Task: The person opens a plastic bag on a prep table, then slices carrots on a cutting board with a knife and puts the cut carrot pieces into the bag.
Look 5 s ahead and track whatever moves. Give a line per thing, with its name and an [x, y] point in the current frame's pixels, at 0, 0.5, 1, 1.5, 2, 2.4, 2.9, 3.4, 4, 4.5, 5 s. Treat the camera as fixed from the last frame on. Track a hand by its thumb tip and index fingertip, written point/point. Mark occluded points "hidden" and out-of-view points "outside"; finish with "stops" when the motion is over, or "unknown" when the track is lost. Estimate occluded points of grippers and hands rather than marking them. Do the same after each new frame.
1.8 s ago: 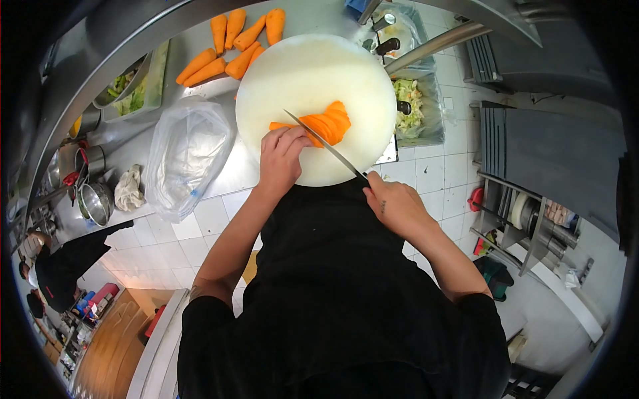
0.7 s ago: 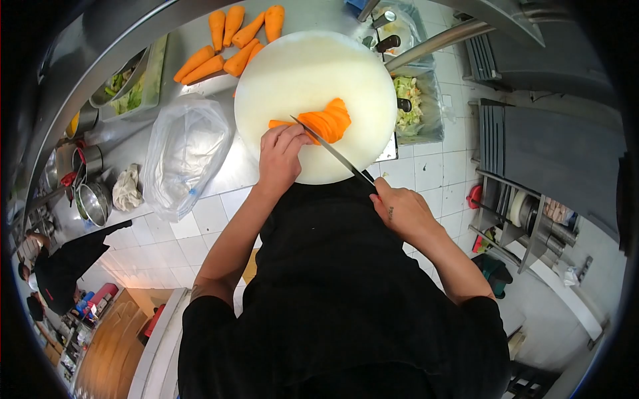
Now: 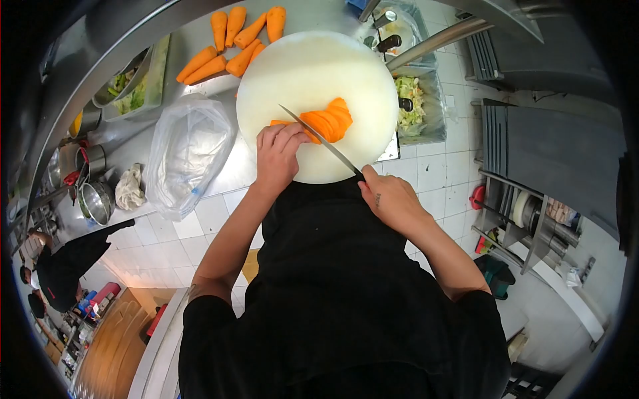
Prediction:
red-handled kitchen knife: [334, 152] [346, 161] [325, 145] [345, 161] [326, 146] [334, 152] [339, 155] [339, 159] [332, 151] [341, 161] [324, 148]
right hand: [363, 185]/[369, 179] [375, 196]/[384, 192] [348, 174]/[354, 168] [375, 194]/[383, 190] [351, 176]/[356, 170] [358, 183]/[366, 178] [366, 191]/[376, 186] [365, 192]/[372, 188] [360, 187]/[368, 183] [369, 197]/[378, 194] [348, 179]/[356, 174]

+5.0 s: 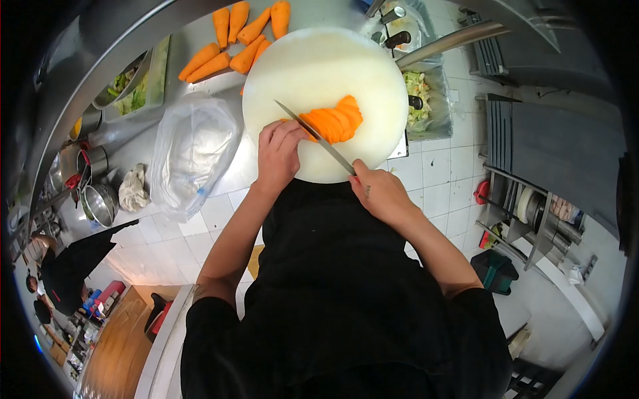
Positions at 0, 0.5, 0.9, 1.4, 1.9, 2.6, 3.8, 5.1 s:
red-handled kitchen knife: [329, 148] [343, 161] [332, 154] [361, 136] [375, 73] [382, 79] stops
pile of carrot slices: [334, 121] [334, 121] [334, 121] [334, 121] [334, 121] [338, 124] [348, 120] [334, 118]
tapered carrot piece: hidden hidden [290, 124] [301, 137] [281, 76] stops
left hand: [294, 139]/[304, 133] [294, 140]/[304, 134] [295, 140]/[304, 134] [295, 141]/[299, 132] [273, 72]/[273, 65] [335, 152]/[342, 115] [360, 140]/[351, 103] [344, 123]/[337, 102]
right hand: [353, 179]/[361, 174] [370, 197]/[379, 194] [358, 187]/[366, 183] [376, 176]/[383, 170] [386, 106]/[387, 84] [351, 139]/[358, 125] [359, 116]/[358, 105] [340, 106]/[337, 98]

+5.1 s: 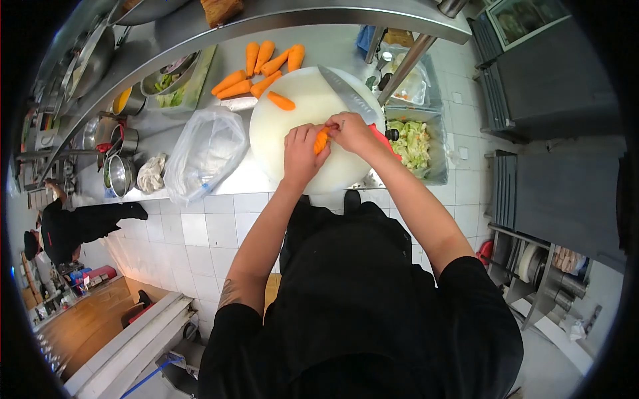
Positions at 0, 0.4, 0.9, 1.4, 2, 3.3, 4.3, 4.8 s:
red-handled kitchen knife: [359, 108] [359, 108] [359, 108] [359, 108] [359, 108] [360, 107] [346, 148] [345, 146]
left hand: [328, 146]/[322, 127] [328, 144]/[326, 128] [324, 144]/[323, 128] [321, 142]/[320, 125] [323, 145]/[320, 124] [316, 158]/[312, 129] [307, 155]/[316, 143] [307, 154]/[317, 141]
right hand: [330, 134]/[328, 127] [334, 134]/[331, 131] [337, 134]/[334, 131] [326, 132]/[325, 128] [328, 136]/[324, 132] [371, 141]/[372, 121] [369, 167]/[373, 162] [370, 167]/[373, 162]

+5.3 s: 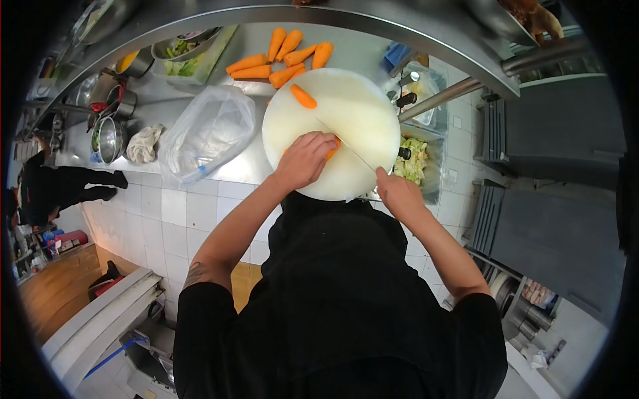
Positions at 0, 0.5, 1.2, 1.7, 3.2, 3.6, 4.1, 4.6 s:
red-handled kitchen knife: [361, 160] [360, 160] [352, 156] [350, 157] [350, 162] [344, 159] [357, 153] [369, 156]
pile of carrot slices: [332, 150] [331, 149] [331, 148] [331, 148] [331, 145] [331, 145] [327, 150] [314, 149]
left hand: [321, 158]/[334, 147] [321, 158]/[334, 147] [322, 158]/[335, 147] [321, 158]/[334, 147] [315, 159]/[329, 150] [317, 160]/[328, 152] [315, 153]/[321, 144] [312, 130]/[316, 118]
right hand: [381, 186]/[384, 180] [381, 188]/[383, 182] [370, 181]/[373, 177] [366, 183]/[370, 179] [371, 191]/[371, 186] [360, 185]/[362, 182] [364, 180]/[373, 180] [372, 182]/[380, 182]

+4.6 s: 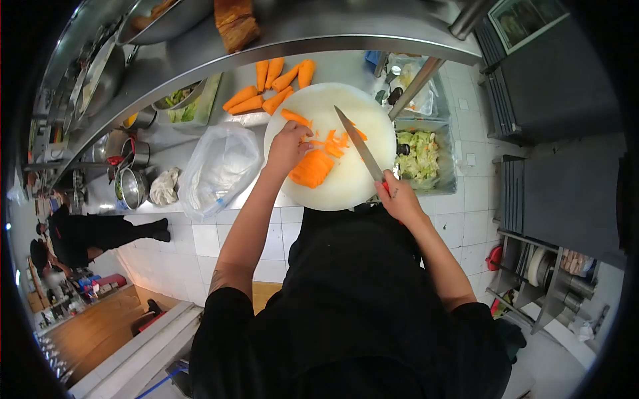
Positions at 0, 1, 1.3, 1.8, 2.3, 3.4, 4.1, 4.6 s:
red-handled kitchen knife: [368, 160] [345, 116] [370, 152] [363, 152] [348, 163] [344, 171] [339, 170] [337, 170]
pile of carrot slices: [315, 166] [315, 166] [315, 166] [315, 166] [326, 159] stops
left hand: [310, 147]/[310, 135] [560, 271]/[563, 259] [583, 286]/[587, 275] [525, 275]/[530, 259] [311, 179]/[318, 170] [313, 178]/[322, 166] stops
right hand: [377, 184]/[384, 183] [383, 178]/[387, 171] [380, 177]/[384, 171] [379, 185]/[386, 179] [365, 187]/[372, 183] [366, 194]/[367, 188] [361, 192]/[364, 188] [356, 191]/[360, 186]

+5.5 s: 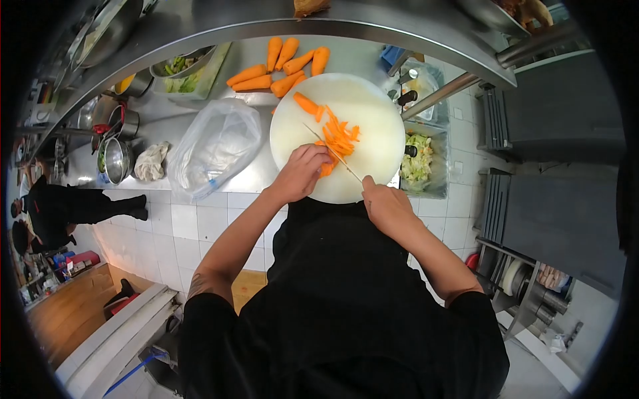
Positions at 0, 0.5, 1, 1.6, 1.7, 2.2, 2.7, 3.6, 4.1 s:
left hand: [316, 170]/[329, 161] [315, 172]/[328, 163] [316, 171]/[328, 162] [312, 170]/[322, 161] [310, 172]/[319, 164] stops
right hand: [372, 197]/[371, 191] [363, 187]/[363, 181] [358, 187]/[362, 183] [357, 188]/[358, 182] [357, 188]/[357, 183] [364, 190]/[362, 185] [357, 188]/[358, 183] [350, 191]/[355, 185] [350, 184]/[358, 181]

